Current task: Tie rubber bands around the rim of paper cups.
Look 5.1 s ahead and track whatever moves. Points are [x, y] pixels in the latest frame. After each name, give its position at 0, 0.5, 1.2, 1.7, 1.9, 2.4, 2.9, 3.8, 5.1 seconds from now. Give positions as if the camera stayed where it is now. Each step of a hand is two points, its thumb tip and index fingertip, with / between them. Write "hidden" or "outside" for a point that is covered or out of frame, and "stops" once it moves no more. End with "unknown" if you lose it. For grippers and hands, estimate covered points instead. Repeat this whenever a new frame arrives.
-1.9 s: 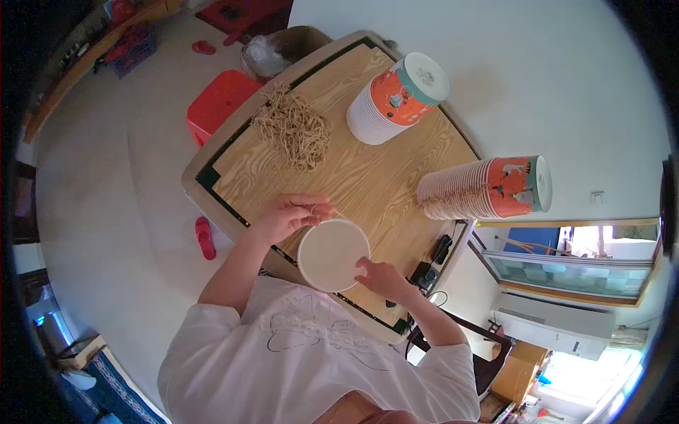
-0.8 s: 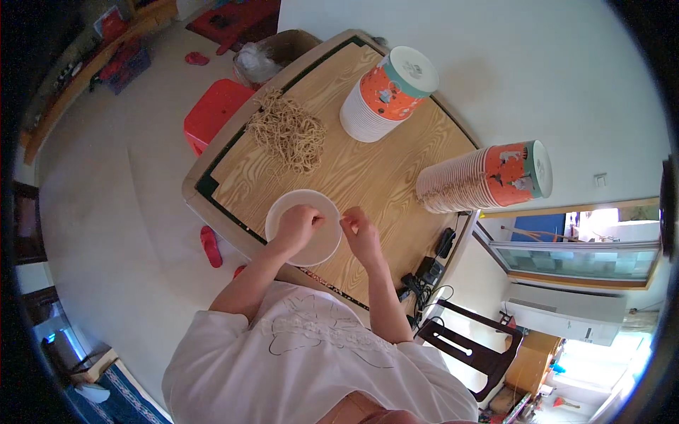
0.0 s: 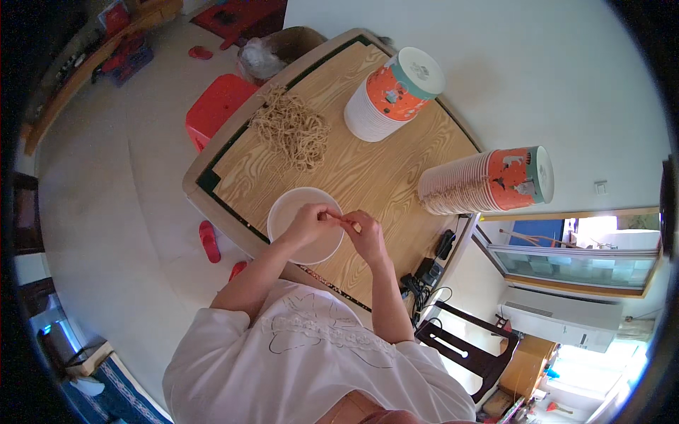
orange and teal paper cup: [306, 226] [306, 225] [306, 225] [306, 226] [306, 226] [306, 225] [304, 226] [339, 258] [338, 266]
piece of tan twine: [338, 219] [339, 218] [340, 216] [342, 215] [339, 211] [337, 210] [337, 210] [338, 219] [341, 235]
right hand: [344, 224]/[346, 219] [345, 223]/[346, 218] [344, 221]/[345, 215] [349, 217]/[349, 218] [353, 212]/[351, 212] [349, 213]/[348, 209] [346, 214]/[343, 206] [347, 212]/[346, 210] [350, 222]/[350, 222]

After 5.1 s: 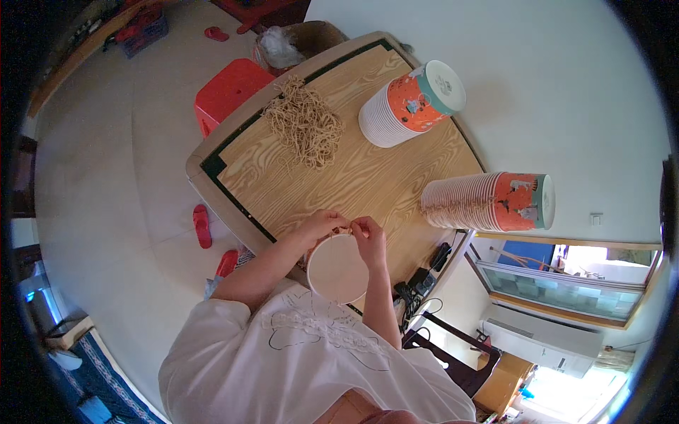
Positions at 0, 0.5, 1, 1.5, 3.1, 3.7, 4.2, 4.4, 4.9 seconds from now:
piece of tan twine: [344, 236] [342, 245] [342, 249] [344, 249] [342, 244] [341, 242] [342, 245] [341, 246] [337, 253]

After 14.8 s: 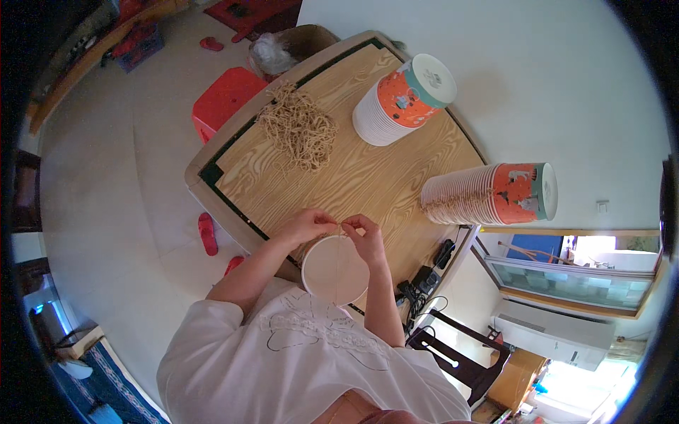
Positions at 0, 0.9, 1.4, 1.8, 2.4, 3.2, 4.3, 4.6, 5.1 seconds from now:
right hand: [346, 227]/[346, 225] [341, 225]/[340, 218] [347, 218]/[347, 214] [347, 219]/[346, 219] [347, 218]/[346, 217] [353, 224]/[354, 224] [348, 234]/[347, 236] [357, 225]/[358, 225] [362, 232]/[361, 226]

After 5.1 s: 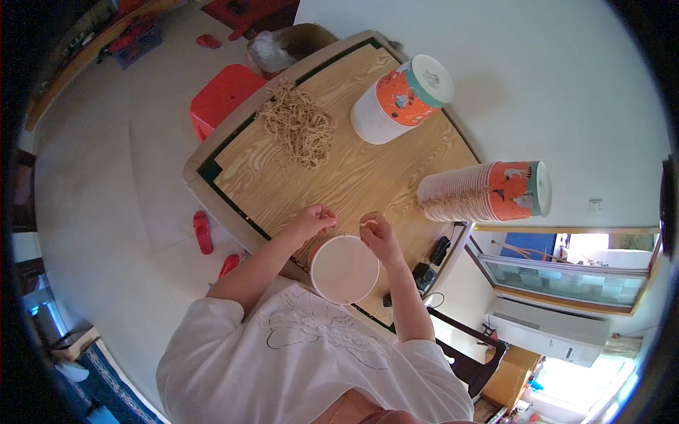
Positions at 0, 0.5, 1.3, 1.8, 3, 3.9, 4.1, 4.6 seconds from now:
orange and teal paper cup: [344, 268] [343, 269] [343, 271] [345, 272] [442, 189] [521, 193] [521, 191] [521, 185]
piece of tan twine: [349, 260] [350, 260] [348, 263] [353, 268] [433, 210] hidden hidden hidden
left hand: [334, 220]/[333, 218] [343, 230]/[342, 229] [338, 229]/[339, 231] [340, 243]/[336, 239] [391, 197]/[400, 177] [494, 183]/[506, 166] [490, 186]/[501, 168] [407, 166]/[414, 156]
right hand: [361, 229]/[361, 222] [357, 228]/[351, 224] [351, 232]/[352, 234] [357, 236]/[357, 237] [464, 211]/[472, 193] [510, 226]/[531, 224] [506, 224]/[526, 223] [473, 145]/[482, 135]

